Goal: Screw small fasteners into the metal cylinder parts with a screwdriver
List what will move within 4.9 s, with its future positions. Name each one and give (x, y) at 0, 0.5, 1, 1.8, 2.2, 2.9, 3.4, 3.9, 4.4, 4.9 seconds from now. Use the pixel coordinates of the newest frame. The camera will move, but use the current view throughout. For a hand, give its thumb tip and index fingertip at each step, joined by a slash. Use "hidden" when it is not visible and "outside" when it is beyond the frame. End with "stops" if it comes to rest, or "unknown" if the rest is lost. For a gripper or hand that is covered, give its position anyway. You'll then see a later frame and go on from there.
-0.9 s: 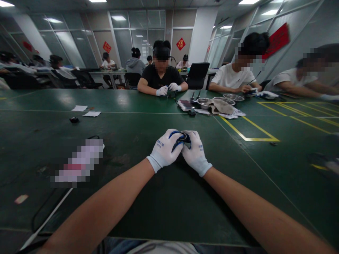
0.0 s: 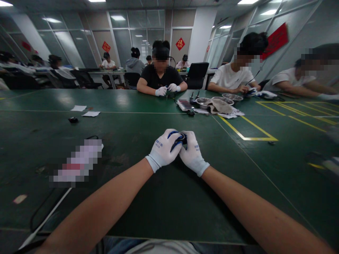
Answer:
left hand: (179, 144)/(182, 138) (180, 143)/(181, 138) (179, 143)/(181, 137) (177, 142)/(179, 137) (177, 143)/(179, 137) (177, 143)/(181, 135) (174, 149)/(183, 133) (177, 149)/(186, 142) (178, 149)/(184, 145) (178, 150)/(181, 147)
right hand: (179, 143)/(178, 135) (178, 144)/(178, 136) (178, 143)/(178, 136) (178, 143)/(177, 134) (178, 144)/(177, 136) (178, 141)/(178, 134) (180, 145)/(178, 139) (180, 143)/(179, 142) (180, 147)/(180, 146) (179, 149)/(179, 147)

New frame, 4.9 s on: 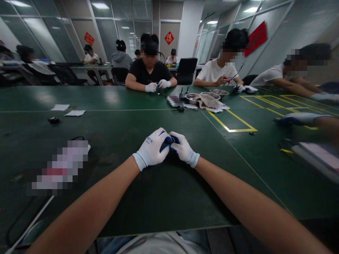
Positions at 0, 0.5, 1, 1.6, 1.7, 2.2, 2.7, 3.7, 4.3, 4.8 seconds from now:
black metal cylinder part with shaft: (173, 140) (172, 141) (171, 138) (172, 136) (171, 136) (171, 136) (170, 138) (167, 138) (154, 121) (159, 113)
black metal cylinder part with shaft: hidden (221, 121) (221, 121) (221, 121) (221, 121) (221, 121) (221, 121) (221, 121) (221, 121) (217, 111)
left hand: (169, 146)/(171, 143) (170, 146)/(173, 144) (165, 134)/(164, 133) (167, 138)/(166, 134) (167, 138)/(166, 132) (169, 137)/(167, 133) (170, 139)/(166, 135) (171, 139)/(167, 128) (151, 128)/(152, 120) (156, 129)/(157, 118)
right hand: (169, 145)/(170, 143) (170, 146)/(170, 144) (171, 142)/(170, 139) (168, 140)/(168, 136) (168, 140)/(168, 135) (168, 140)/(168, 134) (166, 144)/(165, 134) (165, 141)/(173, 118) (216, 120)/(222, 116) unknown

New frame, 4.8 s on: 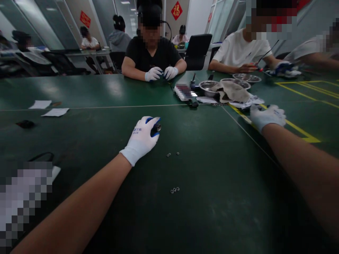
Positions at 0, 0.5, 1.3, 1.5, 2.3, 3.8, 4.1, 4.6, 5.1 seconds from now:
black metal cylinder part with shaft: (157, 128) (169, 110) stops
black metal cylinder part with shaft: (298, 129) (274, 106) (204, 210) (200, 208) (188, 168) hidden (209, 205) (195, 192) (192, 185)
left hand: (157, 133)/(159, 119) (156, 131)/(156, 120) (166, 151)/(169, 151) (170, 156)/(170, 148) (162, 133)/(161, 129) (170, 157)/(171, 138) (186, 162)/(190, 148) (174, 159)/(177, 150) (176, 162)/(179, 156)

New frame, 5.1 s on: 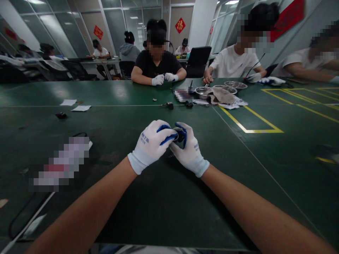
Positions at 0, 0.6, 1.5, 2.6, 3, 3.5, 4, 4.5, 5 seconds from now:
black metal cylinder part with shaft: (179, 135) (177, 136) (176, 136) (179, 138) (183, 139) (183, 140) stops
left hand: (172, 136)/(175, 133) (170, 143)/(174, 135) (171, 144)/(174, 136) (177, 149)/(180, 139) (178, 150)/(183, 141) (179, 152)/(183, 140) (178, 154)/(181, 143) (178, 153)/(182, 142) (183, 149)/(187, 143)
right hand: (169, 142)/(175, 125) (169, 142)/(175, 125) (170, 142)/(172, 131) (170, 144)/(173, 129) (173, 141)/(175, 134) (176, 144)/(177, 135) (173, 144)/(174, 139) (173, 145)/(176, 139) (178, 141)/(180, 139)

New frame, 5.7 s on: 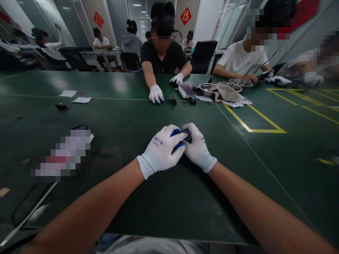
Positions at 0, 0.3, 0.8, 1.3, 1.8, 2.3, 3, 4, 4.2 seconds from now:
black metal cylinder part with shaft: (188, 135) (189, 133) (185, 134) (184, 138) (183, 138) (183, 136) (180, 135) (184, 132) (185, 134)
left hand: (183, 144)/(187, 135) (164, 133)/(167, 129) (169, 135)/(168, 133) (176, 134)/(179, 129) (180, 138)/(180, 140) (182, 137)/(180, 137) (179, 139)/(179, 137) (171, 135)/(172, 133) (170, 132)/(174, 130)
right hand: (179, 137)/(181, 134) (178, 132)/(183, 133) (176, 135)/(180, 134) (175, 140)/(178, 137) (176, 141)/(177, 138) (178, 141)/(177, 135) (174, 141)/(173, 133) (177, 133)/(179, 131) (177, 135)/(179, 133)

